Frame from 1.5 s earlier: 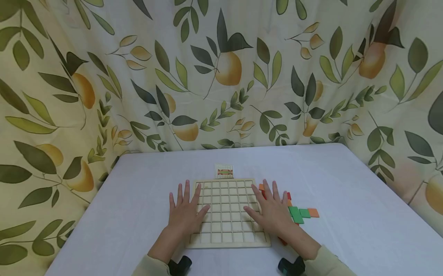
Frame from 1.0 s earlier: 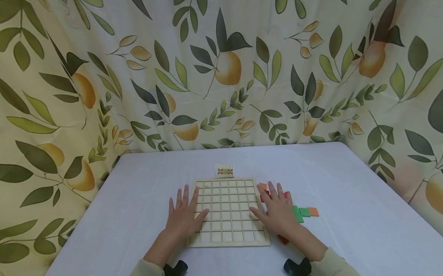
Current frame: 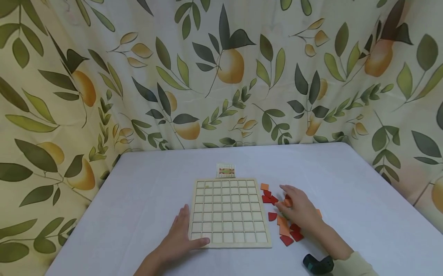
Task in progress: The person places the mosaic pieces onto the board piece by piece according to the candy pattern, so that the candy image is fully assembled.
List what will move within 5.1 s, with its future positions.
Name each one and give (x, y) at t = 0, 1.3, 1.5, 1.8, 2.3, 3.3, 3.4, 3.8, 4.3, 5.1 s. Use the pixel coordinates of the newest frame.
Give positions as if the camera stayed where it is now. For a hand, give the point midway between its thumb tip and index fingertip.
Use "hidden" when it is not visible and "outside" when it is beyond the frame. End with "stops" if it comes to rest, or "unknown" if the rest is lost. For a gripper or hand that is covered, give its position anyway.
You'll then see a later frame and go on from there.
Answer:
red quarter-circle tile: (288, 197) (289, 197) (289, 197) (288, 197) (288, 196) (273, 192) (270, 191) (260, 194) (254, 196) (254, 198)
right hand: (285, 196) (297, 196) (296, 196) (295, 196) (294, 196) (280, 191) (277, 192) (268, 193) (260, 196) (260, 198)

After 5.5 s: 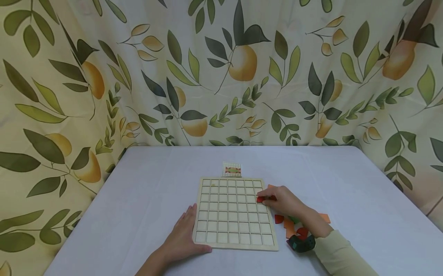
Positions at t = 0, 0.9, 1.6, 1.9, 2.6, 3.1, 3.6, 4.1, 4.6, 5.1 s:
orange square tile: (295, 206) (295, 206) (295, 206) (295, 206) (295, 206) (296, 207) (294, 207) (293, 204) (286, 202) (280, 202)
right hand: (268, 199) (269, 200) (283, 202) (288, 204) (298, 205) (301, 206) (299, 206) (299, 204) (292, 202) (287, 202)

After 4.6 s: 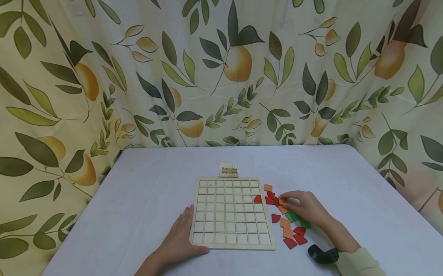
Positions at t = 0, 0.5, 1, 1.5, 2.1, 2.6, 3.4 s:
orange square tile: (282, 201) (277, 202) (267, 203) (263, 206) (259, 207) stops
right hand: (289, 201) (283, 201) (274, 203) (270, 206) (266, 207) stops

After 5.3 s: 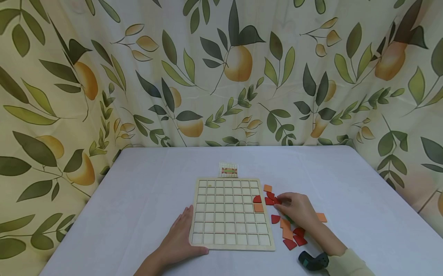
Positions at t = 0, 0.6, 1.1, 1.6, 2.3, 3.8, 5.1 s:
red quarter-circle tile: (276, 201) (278, 200) (274, 202) (271, 207) (264, 215) (261, 216) (261, 217)
right hand: (283, 202) (283, 201) (281, 202) (277, 208) (270, 216) (268, 217) (272, 208)

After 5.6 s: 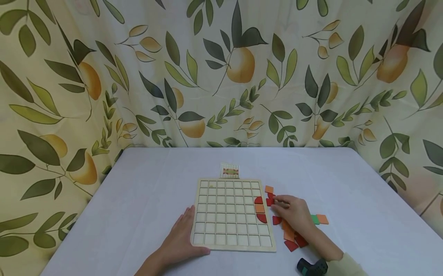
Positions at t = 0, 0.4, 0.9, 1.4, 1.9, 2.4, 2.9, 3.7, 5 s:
red quarter-circle tile: (270, 202) (270, 202) (270, 201) (272, 201) (268, 199) (260, 198) (255, 199) (252, 200) (248, 200)
right hand: (280, 201) (275, 201) (274, 202) (275, 200) (271, 198) (263, 198) (258, 199) (257, 199) (254, 198)

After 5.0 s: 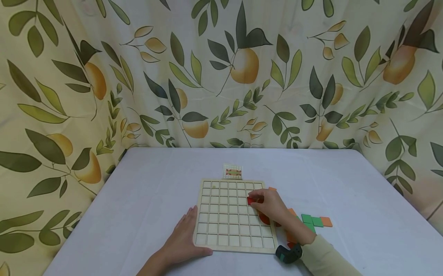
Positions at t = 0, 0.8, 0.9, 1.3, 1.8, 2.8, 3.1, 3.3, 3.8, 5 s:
right hand: (257, 199) (266, 202) (270, 202) (281, 205) (291, 207) (302, 219) (302, 221) stops

